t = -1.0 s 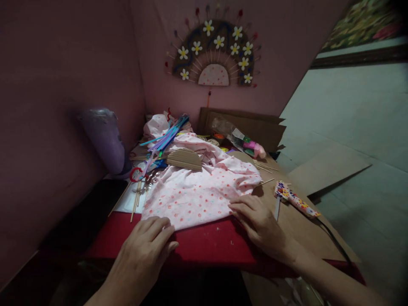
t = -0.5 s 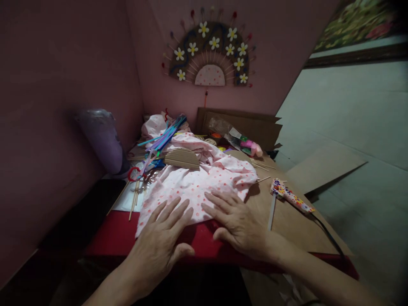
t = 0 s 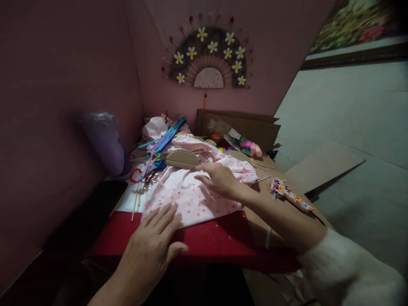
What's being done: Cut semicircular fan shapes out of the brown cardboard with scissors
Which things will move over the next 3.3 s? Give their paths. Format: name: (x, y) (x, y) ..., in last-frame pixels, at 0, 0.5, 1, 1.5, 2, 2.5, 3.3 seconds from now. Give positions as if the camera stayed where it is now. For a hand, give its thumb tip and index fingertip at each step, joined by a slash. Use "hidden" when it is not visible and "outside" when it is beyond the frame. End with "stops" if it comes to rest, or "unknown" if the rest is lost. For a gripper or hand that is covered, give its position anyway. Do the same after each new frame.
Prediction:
semicircular brown cardboard piece: (182, 159) (183, 156) (183, 212) (182, 211) (182, 210) stops
left hand: (186, 245)/(184, 217) (178, 269)/(176, 231) (159, 238)/(160, 229) (167, 229)/(170, 222) (165, 227)/(171, 221) (165, 226)/(170, 219) (163, 224)/(171, 217)
right hand: (196, 175)/(195, 170) (193, 155)/(192, 153) (189, 199)/(187, 200) (189, 200)/(187, 198) (204, 216)/(196, 201) (203, 214)/(194, 200) (204, 212)/(194, 202)

